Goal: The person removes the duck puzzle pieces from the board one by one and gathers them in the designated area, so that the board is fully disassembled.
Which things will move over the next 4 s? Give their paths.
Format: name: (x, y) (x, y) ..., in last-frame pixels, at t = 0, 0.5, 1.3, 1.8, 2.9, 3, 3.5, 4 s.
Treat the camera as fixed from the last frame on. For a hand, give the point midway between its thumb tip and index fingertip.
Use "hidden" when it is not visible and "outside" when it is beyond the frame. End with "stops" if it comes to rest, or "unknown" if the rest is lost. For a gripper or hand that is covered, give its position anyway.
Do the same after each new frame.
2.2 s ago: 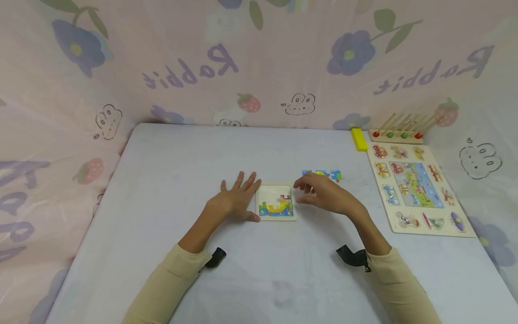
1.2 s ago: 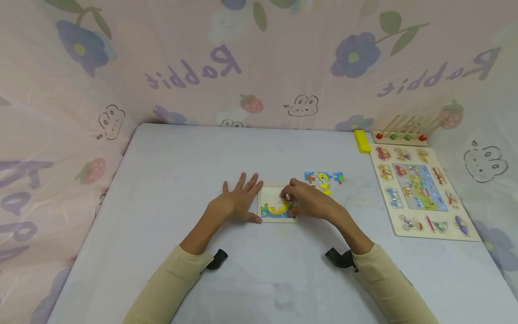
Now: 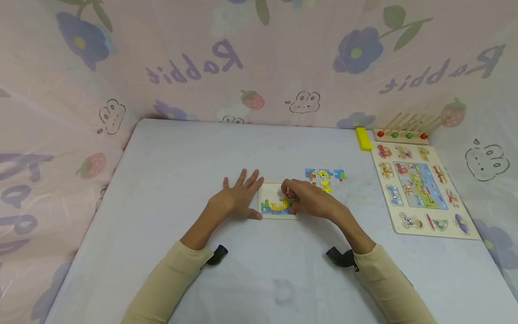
middle-right duck puzzle piece: (287, 196) (286, 196) (291, 196) (335, 183) (342, 187) stops
right hand: (289, 205) (288, 202) (296, 201) (339, 185) (347, 188) stops

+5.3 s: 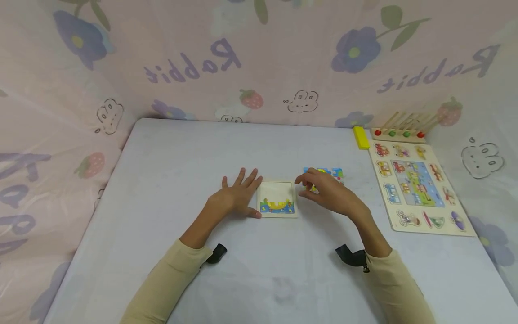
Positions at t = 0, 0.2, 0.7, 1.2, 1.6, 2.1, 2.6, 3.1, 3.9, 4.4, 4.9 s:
bottom-left duck puzzle piece: (265, 207) (265, 207) (265, 207) (265, 207) (265, 207) (266, 207) (269, 204) (303, 193) (310, 199) stops
right hand: (301, 192) (284, 199) (271, 207) (270, 205) (271, 204) (272, 207) (275, 200) (308, 188) (314, 203) (315, 202) (316, 199)

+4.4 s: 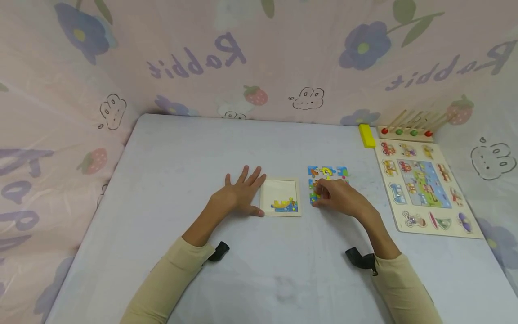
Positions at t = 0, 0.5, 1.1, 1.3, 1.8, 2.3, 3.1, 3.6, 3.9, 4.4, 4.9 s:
bottom-middle duck puzzle piece: (279, 206) (279, 206) (279, 206) (279, 206) (279, 206) (281, 206) (304, 193) (332, 194) (331, 198) stops
right hand: (319, 202) (320, 199) (298, 198) (288, 205) (286, 209) (288, 207) (310, 190) (338, 194) (335, 197) stops

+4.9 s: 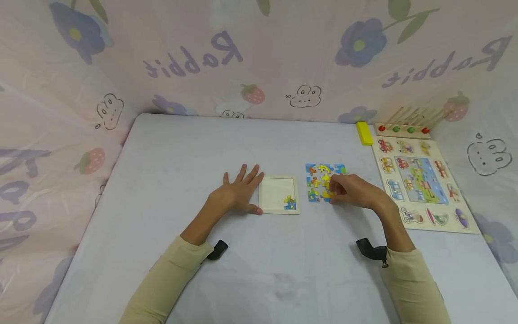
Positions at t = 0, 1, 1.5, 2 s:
right hand: (333, 198) (294, 204) stops

